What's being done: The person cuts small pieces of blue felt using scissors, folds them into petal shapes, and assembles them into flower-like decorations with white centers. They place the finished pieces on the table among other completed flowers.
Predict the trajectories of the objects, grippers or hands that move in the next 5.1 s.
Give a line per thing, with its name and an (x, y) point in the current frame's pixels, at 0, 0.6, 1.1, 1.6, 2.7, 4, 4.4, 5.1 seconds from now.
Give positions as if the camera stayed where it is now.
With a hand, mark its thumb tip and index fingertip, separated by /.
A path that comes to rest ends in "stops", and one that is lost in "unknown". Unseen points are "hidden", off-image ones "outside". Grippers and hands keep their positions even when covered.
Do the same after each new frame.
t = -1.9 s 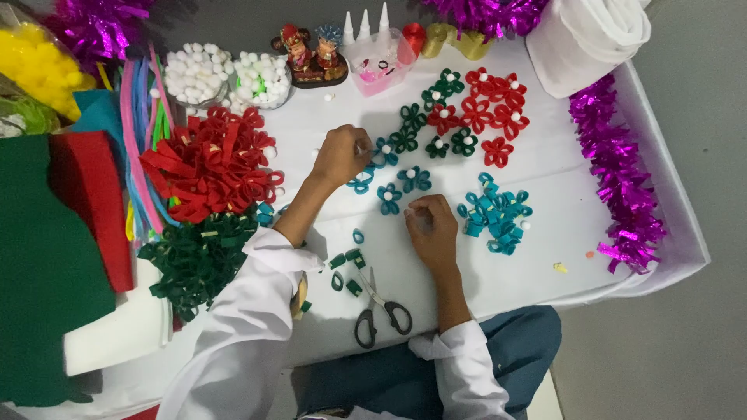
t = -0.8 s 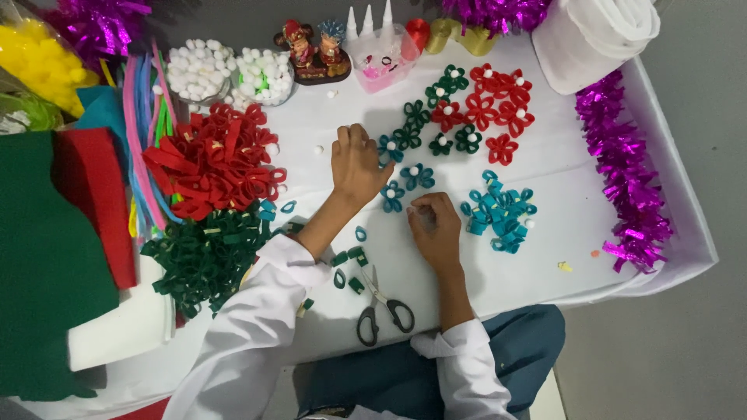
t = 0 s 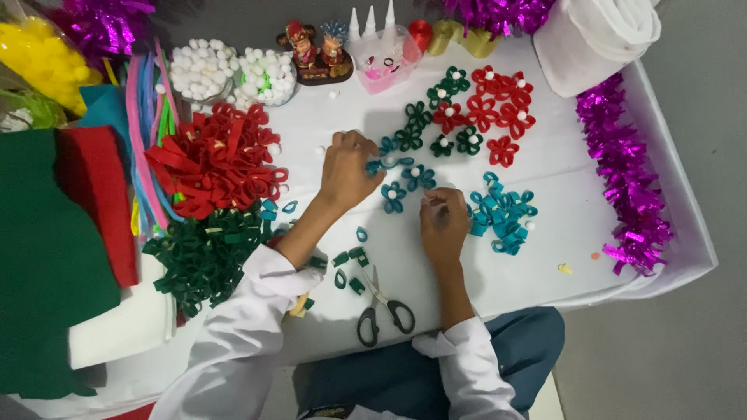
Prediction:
black-handled scissors: (381, 306) (381, 306) (381, 306) (381, 306) (406, 304) (430, 300) (398, 293) (384, 299)
yellow tape roll: (299, 306) (299, 306) (299, 306) (299, 306) (261, 291) (264, 312) (281, 308) (271, 258)
small blue felt strip: (376, 166) (384, 172) (381, 254) (323, 252) hidden (263, 345) (252, 347) (215, 264)
green felt strip: hidden hidden hidden hidden hidden (285, 320) (287, 372) outside
left hand: (379, 172)/(374, 158) (394, 169)/(393, 169) (379, 262)/(379, 253) (329, 261)/(327, 250) (293, 298)/(298, 298) (264, 346)/(265, 343) (254, 351)/(258, 338) (212, 260)/(233, 248)
right hand: (426, 198)/(427, 194) (414, 174)/(413, 160) (386, 256)/(393, 251) (423, 262)/(437, 265) (401, 320)/(421, 306) (403, 307)/(416, 290) (358, 332)/(379, 251) (350, 320)/(361, 283)

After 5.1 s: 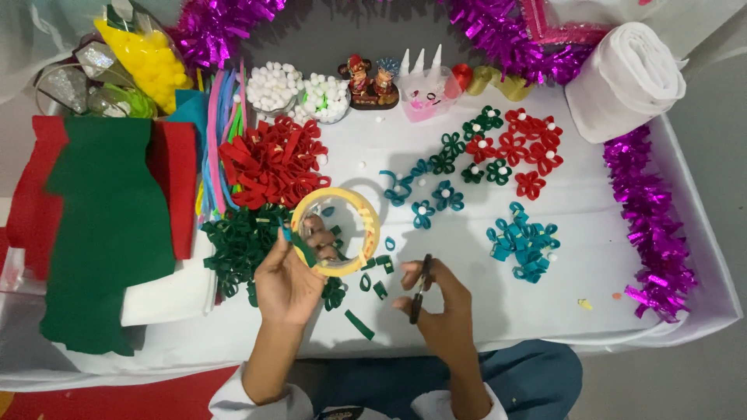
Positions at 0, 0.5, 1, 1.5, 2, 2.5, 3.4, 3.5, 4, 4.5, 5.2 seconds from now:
black-handled scissors: (421, 287) (424, 276) (440, 272) (454, 275) (467, 308) (471, 308) (450, 303) (448, 302) (444, 294) (436, 282) (431, 286)
yellow tape roll: (335, 231) (354, 241) (312, 233) (331, 285) (325, 292) stops
small blue felt strip: (286, 232) (303, 254) (292, 268) (346, 278) (393, 272) (396, 266) (390, 273) (394, 275) (398, 282) (384, 273) (391, 276)
left hand: (284, 229)/(303, 220) (300, 251)/(306, 254) (295, 270)/(290, 271) (345, 283)/(341, 282) (396, 279)/(396, 269) (399, 283)/(403, 279) (390, 280)/(375, 264) (393, 283)/(382, 270) (392, 290)/(394, 285) (382, 276)/(370, 268) (390, 284)/(378, 272)
right hand: (391, 298)/(404, 268) (393, 277)/(399, 265) (408, 267)/(413, 274) (421, 274)/(423, 287) (427, 297)/(430, 325) (432, 296)/(431, 312) (410, 294)/(414, 320) (406, 289)/(407, 325) (405, 283)/(401, 301) (409, 277)/(418, 263) (435, 288)/(432, 280)

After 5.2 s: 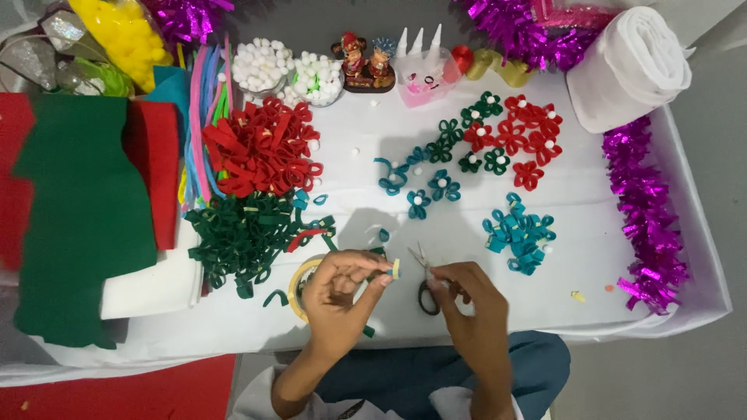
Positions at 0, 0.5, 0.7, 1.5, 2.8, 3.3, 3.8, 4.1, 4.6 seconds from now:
black-handled scissors: (430, 280) (428, 262) stops
small blue felt strip: (390, 272) (403, 283) (406, 283) (417, 283) (404, 273) (407, 276) (400, 269) (399, 269) (406, 275)
left hand: (388, 279)/(376, 267) (399, 287)/(394, 282) (404, 286)/(399, 281) (413, 293)/(411, 287) (398, 279)/(397, 265) (397, 283)/(400, 270) (392, 272)/(391, 261) (395, 277)/(390, 264) (399, 280)/(395, 276)
right hand: (433, 282)/(430, 273) (412, 284)/(410, 274) (412, 284)/(413, 272) (432, 278)/(425, 281) (428, 276)/(416, 266) (418, 279)/(419, 274) (416, 281)/(418, 265) (406, 279)/(415, 268) (447, 265)/(438, 268)

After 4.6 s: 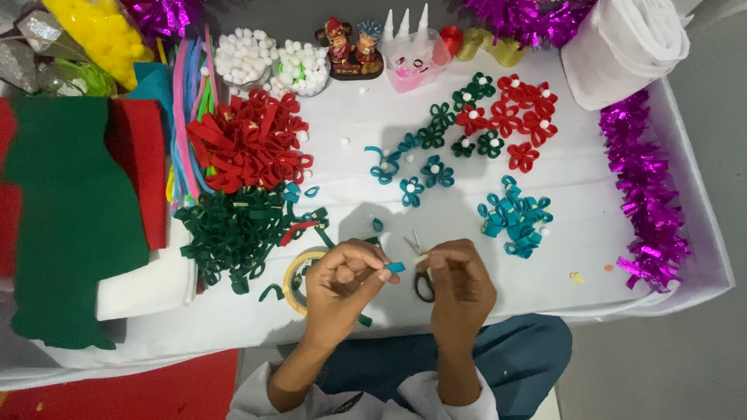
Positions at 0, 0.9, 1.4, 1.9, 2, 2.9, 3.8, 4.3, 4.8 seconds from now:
black-handled scissors: (426, 270) (445, 264) (419, 283) (350, 278) (358, 248) (379, 258) (402, 269) (430, 228) (422, 217)
yellow tape roll: (312, 282) (315, 277) (294, 235) (289, 226) (288, 226) (314, 223) (323, 222) (381, 229) (355, 231)
small blue felt strip: (394, 267) (307, 242) (267, 231) (236, 217) (234, 218) (269, 214) (273, 215) (310, 230) (333, 247)
green felt flower: hidden (312, 275) (312, 275) (344, 278) (349, 246) (355, 252) (354, 270) stops
left hand: (387, 272)/(383, 269) (322, 313)/(334, 303) (262, 236)/(264, 230) (237, 221)/(238, 215) (239, 219)/(237, 212) (267, 217)/(267, 213) (276, 219)/(276, 214) (306, 230)/(308, 229) (328, 249)/(334, 244)
right hand: (436, 256)/(427, 259) (441, 286)/(459, 264) (393, 293)/(421, 272) (345, 292)/(354, 267) (341, 263)/(370, 239) (351, 264)/(375, 232) (374, 259)/(389, 238) (393, 215)/(391, 221) (399, 207)/(382, 216)

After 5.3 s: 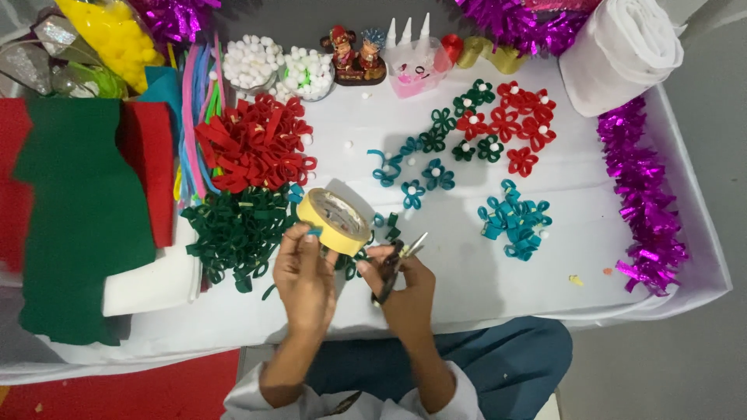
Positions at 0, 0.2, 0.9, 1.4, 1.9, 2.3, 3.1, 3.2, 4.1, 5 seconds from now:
black-handled scissors: (394, 267) (392, 265) (415, 240) (393, 244) (396, 269) (381, 272) (391, 260) (391, 258) (416, 255) (407, 272)
yellow tape roll: (334, 220) (330, 218) (347, 216) (353, 220) (346, 218) (345, 219) (347, 219) (345, 219) (314, 247) (311, 253)
small blue felt strip: (314, 232) (325, 240) (348, 253) (355, 249) (350, 248) (343, 253) (349, 258) (345, 256) (277, 240) (374, 259)
left hand: (310, 236)/(312, 231) (320, 246)/(321, 244) (343, 260)/(346, 254) (350, 252)/(350, 253) (344, 255)/(345, 250) (340, 261)/(340, 255) (345, 265)/(345, 261) (342, 264)/(342, 261) (269, 240)/(271, 238) (362, 254)/(375, 255)
right hand: (357, 262)/(369, 250) (360, 256)/(372, 250) (393, 231)/(393, 230) (391, 239)/(393, 241) (380, 254)/(390, 242) (365, 268)/(374, 266) (374, 260)/(392, 277) (373, 257)/(396, 276) (394, 248)/(416, 282) (401, 275)/(413, 270)

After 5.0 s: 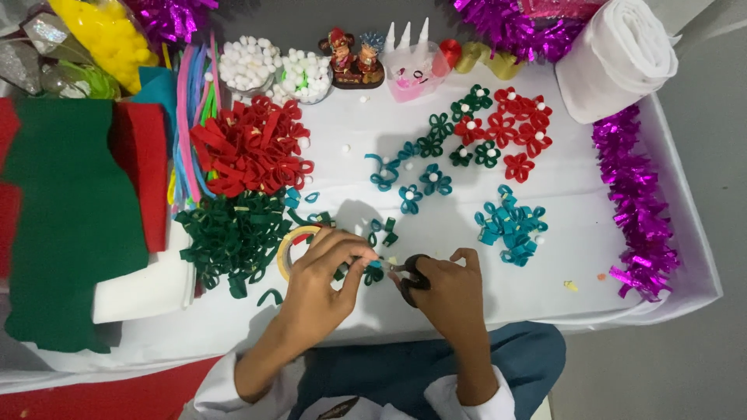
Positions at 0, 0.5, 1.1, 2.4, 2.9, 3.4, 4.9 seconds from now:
black-handled scissors: (407, 274) (416, 274) (425, 267) (437, 272) stops
small blue felt strip: (376, 261) (382, 240) (395, 202) (433, 212) (428, 214) (423, 215) (434, 211)
left hand: (364, 256)/(377, 257) (372, 233)/(380, 228) (385, 209)/(390, 199) (427, 209)/(437, 199) (432, 217)/(436, 208) (436, 217)/(435, 211) (441, 209)/(442, 199)
right hand: (401, 277)/(413, 272) (408, 287)/(424, 265) (432, 285)/(441, 259) (459, 242)/(459, 254) (449, 227)/(448, 229) (445, 220)/(446, 221) (439, 220)/(448, 211)

